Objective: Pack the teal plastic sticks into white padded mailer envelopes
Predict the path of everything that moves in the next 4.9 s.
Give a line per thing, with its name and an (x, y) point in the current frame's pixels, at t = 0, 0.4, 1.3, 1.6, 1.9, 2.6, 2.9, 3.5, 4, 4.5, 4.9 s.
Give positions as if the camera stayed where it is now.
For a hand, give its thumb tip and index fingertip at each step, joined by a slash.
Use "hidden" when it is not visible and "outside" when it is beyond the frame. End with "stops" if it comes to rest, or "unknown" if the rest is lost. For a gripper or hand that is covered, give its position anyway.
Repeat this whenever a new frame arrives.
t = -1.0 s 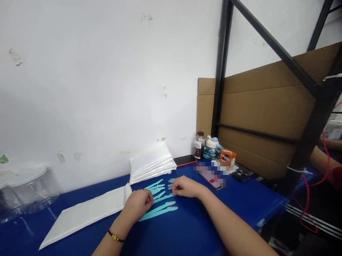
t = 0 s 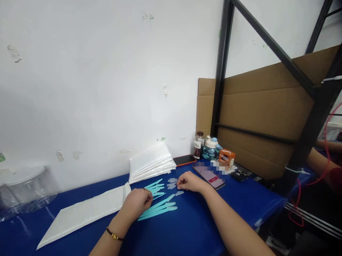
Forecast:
left hand: (149, 199)/(149, 205) (152, 199)/(153, 204) (149, 197)/(149, 199) (150, 198)/(150, 198) (152, 199)/(152, 199) (151, 200)/(151, 200) (155, 200)/(155, 200) (147, 194)/(147, 196) (151, 195)/(151, 200) (151, 193)/(151, 191) (148, 193)/(148, 194)
right hand: (179, 188)/(179, 190) (177, 191)/(175, 193) (174, 191)/(173, 189) (171, 191)/(169, 191) (170, 191)/(167, 191) (169, 191)/(168, 192) (168, 195)/(166, 194) (174, 186)/(171, 186) (171, 194)/(170, 193) (176, 180)/(173, 181) (179, 183)/(178, 184)

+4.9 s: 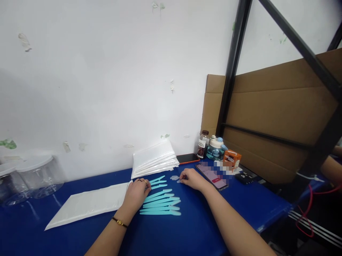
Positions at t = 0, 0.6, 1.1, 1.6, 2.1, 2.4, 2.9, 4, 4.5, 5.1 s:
bunch of teal plastic sticks: (160, 201) (160, 201) (160, 201) (160, 201) (160, 201) (160, 201) (160, 201) (160, 201) (169, 197) (174, 200)
left hand: (149, 188)/(149, 189) (151, 190)/(151, 192) (153, 192)/(153, 193) (150, 186)/(150, 185) (152, 188)/(151, 190) (152, 188)/(151, 190) (153, 184)/(153, 182) (156, 188)/(157, 187) (163, 207)/(164, 194) (163, 204)/(162, 195)
right hand: (181, 180)/(180, 181) (173, 184)/(171, 187) (172, 187)/(169, 190) (179, 180)/(176, 179) (173, 186)/(172, 183) (173, 187)/(173, 184) (176, 177)/(172, 177) (169, 184)/(164, 183) (176, 174)/(173, 171) (172, 173)/(168, 178)

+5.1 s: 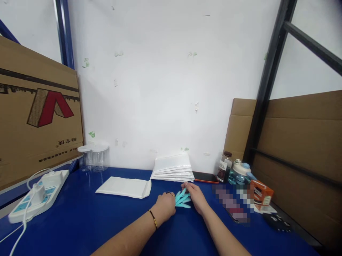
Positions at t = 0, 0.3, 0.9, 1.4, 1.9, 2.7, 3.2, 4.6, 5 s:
white padded mailer envelope: (125, 187) (125, 187) (125, 187) (125, 187) (123, 184) (147, 196) (142, 192) (159, 173) (152, 183)
bunch of teal plastic sticks: (180, 200) (182, 201) (183, 183) (193, 186) (190, 186) (187, 183) (176, 176) (170, 165) hidden
left hand: (171, 207)/(172, 200) (172, 207)/(174, 198) (184, 195)/(186, 187) (141, 203)/(148, 172) (138, 193)/(142, 183) (166, 199)/(171, 179) (166, 192)/(168, 175) (162, 188)/(159, 166) (160, 189)/(164, 170)
right hand: (184, 182)/(181, 186) (184, 188)/(181, 185) (183, 179)/(186, 168) (186, 178)/(189, 178) (184, 180)/(186, 181) (189, 173)/(185, 176) (174, 168)/(169, 169) (168, 148)/(163, 150) (160, 158)/(157, 159)

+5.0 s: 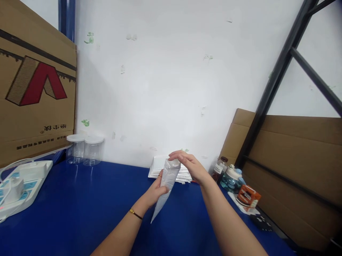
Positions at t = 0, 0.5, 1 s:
white padded mailer envelope: (166, 185) (175, 185) (172, 227)
left hand: (168, 190)/(170, 171) (175, 189)/(174, 179) outside/(166, 241)
right hand: (177, 160)/(172, 160) (187, 187)/(183, 187) outside/(177, 252)

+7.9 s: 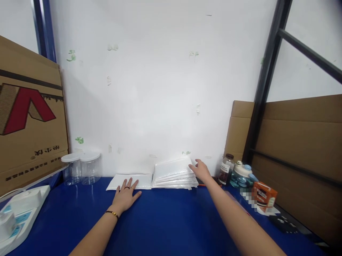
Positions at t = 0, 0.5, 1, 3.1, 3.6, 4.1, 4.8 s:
white padded mailer envelope: (174, 167) (169, 173) (174, 203) hidden (110, 207) stops
left hand: (141, 192)/(138, 181) (157, 194)/(149, 164) (165, 217)/(170, 193) unknown
right hand: (191, 165)/(194, 162) (184, 176)/(182, 171) (198, 202)/(194, 206) (194, 201)/(195, 206) (200, 197)/(198, 196) (191, 201)/(191, 200) (186, 202)/(188, 202)

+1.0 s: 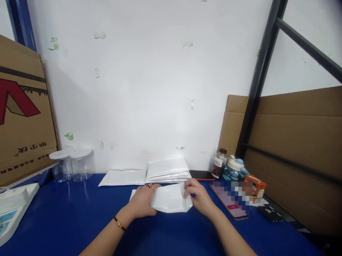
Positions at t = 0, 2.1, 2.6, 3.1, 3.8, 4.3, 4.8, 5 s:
white padded mailer envelope: (166, 198) hidden (98, 203) stops
right hand: (189, 195)/(185, 200) (186, 195)/(187, 199) (192, 191)/(191, 190) (183, 195)/(184, 194) (178, 196)/(180, 196) (178, 204)/(180, 203) (185, 205)/(184, 200) (185, 205)/(185, 204)

